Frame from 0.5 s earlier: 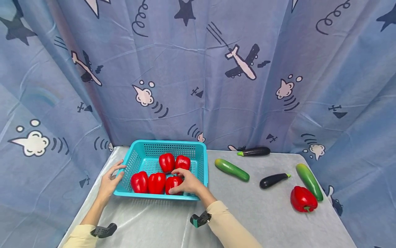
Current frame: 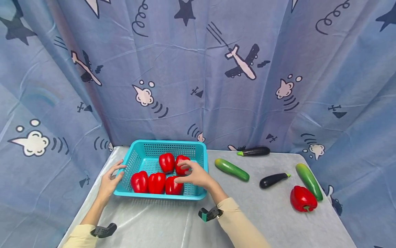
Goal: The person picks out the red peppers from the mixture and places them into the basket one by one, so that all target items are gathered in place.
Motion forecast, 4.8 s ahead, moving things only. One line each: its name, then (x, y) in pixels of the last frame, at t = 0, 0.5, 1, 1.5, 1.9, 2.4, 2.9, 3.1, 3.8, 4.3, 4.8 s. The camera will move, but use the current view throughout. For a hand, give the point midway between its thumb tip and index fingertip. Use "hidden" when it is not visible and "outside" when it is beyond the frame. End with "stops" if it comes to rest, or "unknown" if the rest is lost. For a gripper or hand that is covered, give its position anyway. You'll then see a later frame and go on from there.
right hand: (183, 172) (199, 164) (222, 162) (242, 165) (256, 169) (274, 174) (289, 180) (295, 180) (312, 182) (309, 189) (306, 191)

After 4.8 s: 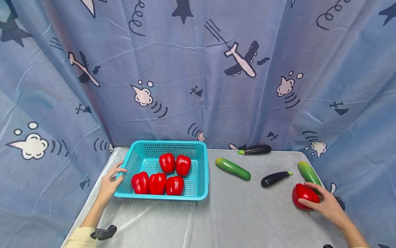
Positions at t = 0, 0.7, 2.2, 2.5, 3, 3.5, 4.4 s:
red bell pepper: (305, 196) (299, 188) (264, 174) (259, 172) (251, 171) (240, 168) (220, 161)
right hand: (308, 189) (306, 181) (276, 165) (269, 163) (261, 160) (247, 159) (228, 155)

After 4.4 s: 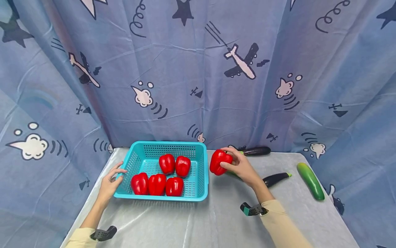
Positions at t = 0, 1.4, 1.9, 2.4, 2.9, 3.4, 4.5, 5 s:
red bell pepper: (220, 162) (191, 180) (191, 182) (192, 183) (192, 186) stops
right hand: (227, 156) (198, 173) (197, 175) (197, 177) (199, 179) (198, 180) (192, 180) (193, 181)

